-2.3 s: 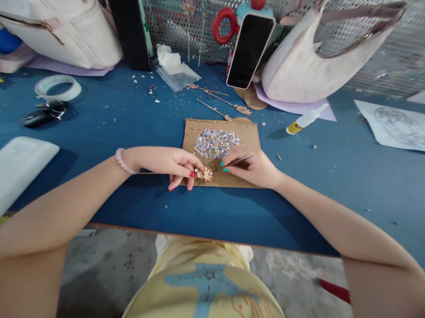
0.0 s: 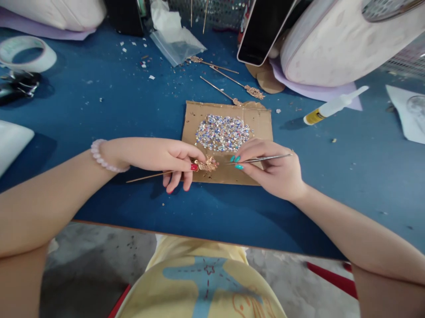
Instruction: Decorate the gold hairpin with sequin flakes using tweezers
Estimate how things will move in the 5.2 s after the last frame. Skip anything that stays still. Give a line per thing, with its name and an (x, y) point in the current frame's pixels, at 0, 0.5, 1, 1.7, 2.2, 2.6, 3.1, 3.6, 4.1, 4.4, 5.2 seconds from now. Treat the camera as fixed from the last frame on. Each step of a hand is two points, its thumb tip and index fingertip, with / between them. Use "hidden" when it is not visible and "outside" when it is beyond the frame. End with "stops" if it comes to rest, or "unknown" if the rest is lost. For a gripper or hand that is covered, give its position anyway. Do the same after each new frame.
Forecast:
gold flower hairpin: (206, 165) (204, 171) (203, 161) (204, 153) (204, 148) (204, 147) (205, 147) (202, 143) stops
metal tweezers: (256, 160) (260, 163) (258, 164) (211, 186) (211, 184) (210, 184) (212, 183) (233, 165) (234, 169) stops
left hand: (200, 172)/(212, 167) (196, 168)/(196, 178) (196, 163)/(191, 170) unknown
right hand: (233, 162)/(234, 167) (235, 165)/(234, 172) (234, 165)/(232, 173) (194, 186)/(195, 192) (196, 184)/(196, 191) (196, 185)/(195, 193) (197, 183)/(196, 193) (220, 167)/(215, 172) (219, 168)/(216, 175) stops

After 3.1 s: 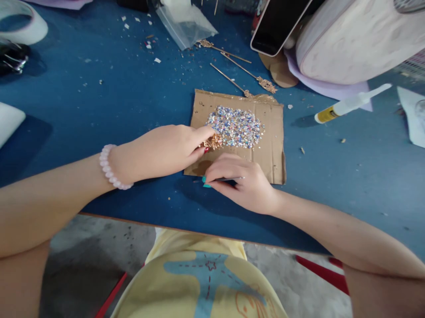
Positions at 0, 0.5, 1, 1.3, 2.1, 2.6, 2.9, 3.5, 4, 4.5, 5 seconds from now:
gold flower hairpin: (212, 141) (210, 137) (209, 137) (209, 137) (209, 137) (209, 136) (209, 137) (209, 137) (210, 138) (209, 141) (212, 155)
metal tweezers: (221, 179) (243, 161) (245, 165) (245, 165) (248, 165) (244, 166) (244, 167) (240, 169) (240, 169) (252, 164) (260, 153)
left hand: (200, 148)/(205, 139) (197, 144)/(197, 142) (197, 143)/(197, 143) (195, 143)/(196, 144) (195, 144)/(196, 144) (196, 143)/(196, 144) (196, 142)/(197, 143) (197, 143)/(198, 143) (196, 143)/(196, 145) (195, 144)/(194, 145) (199, 150)/(194, 154)
right hand: (205, 178)/(204, 188) (229, 162)/(224, 167) (229, 164)/(226, 171) (228, 163)/(225, 171) (231, 161)/(228, 170) (228, 164)/(223, 169) (227, 165)/(224, 171) (223, 167)/(220, 173) (225, 167)/(220, 174) (230, 162)/(226, 170) (238, 152)/(236, 157)

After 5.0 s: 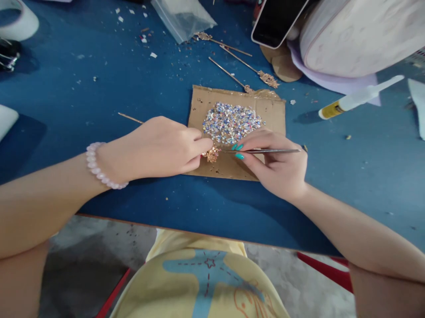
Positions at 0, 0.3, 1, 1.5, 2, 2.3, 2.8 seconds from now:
right hand: (238, 150)/(235, 155) (234, 153)/(232, 158) (234, 153)/(229, 161) stops

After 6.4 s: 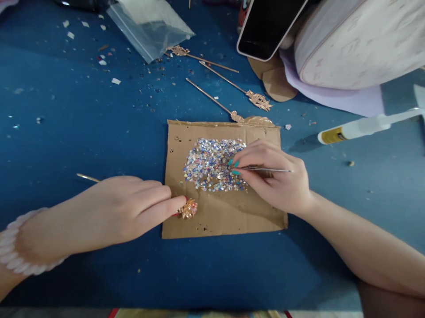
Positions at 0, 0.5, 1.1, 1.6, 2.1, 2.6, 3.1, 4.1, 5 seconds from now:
metal tweezers: (258, 170) (259, 170) (263, 173) (265, 168) (272, 167) (271, 173) (275, 170) (261, 163) (278, 159)
right hand: (236, 164)/(234, 174) (236, 164)/(234, 174) (241, 167)/(235, 178) (243, 163)/(237, 174) (247, 166)/(243, 173) (248, 172)/(245, 178) (251, 173)/(251, 177) (242, 162)/(237, 167) (253, 160)/(252, 161)

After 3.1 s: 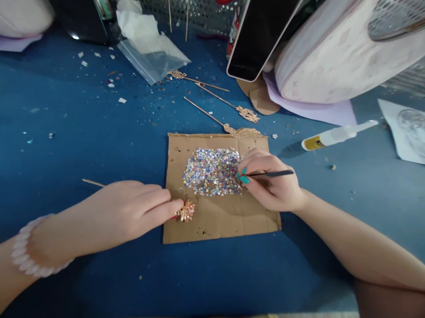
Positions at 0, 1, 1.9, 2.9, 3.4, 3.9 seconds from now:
metal tweezers: (264, 174) (252, 169) (266, 164) (258, 167) (255, 167) (254, 166)
right hand: (244, 178)/(243, 181) (235, 168)/(231, 173) (245, 166)/(243, 167) (241, 166)/(241, 171) (236, 164)/(235, 171) (235, 164)/(236, 170)

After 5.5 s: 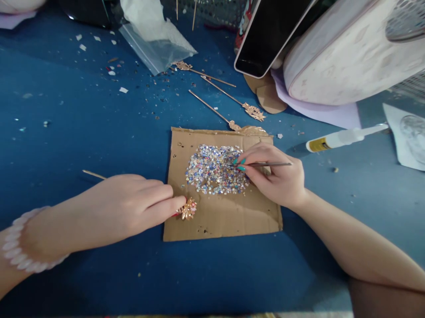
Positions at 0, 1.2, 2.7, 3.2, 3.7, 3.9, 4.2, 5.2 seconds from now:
metal tweezers: (260, 164) (262, 166) (262, 165) (256, 206) (246, 219) stops
right hand: (242, 162)/(239, 169) (242, 163)/(238, 169) (242, 163)/(239, 169) (226, 200)/(227, 209) (217, 215)/(214, 221) (217, 215)/(215, 221) (218, 216)/(214, 223) (218, 213)/(216, 220)

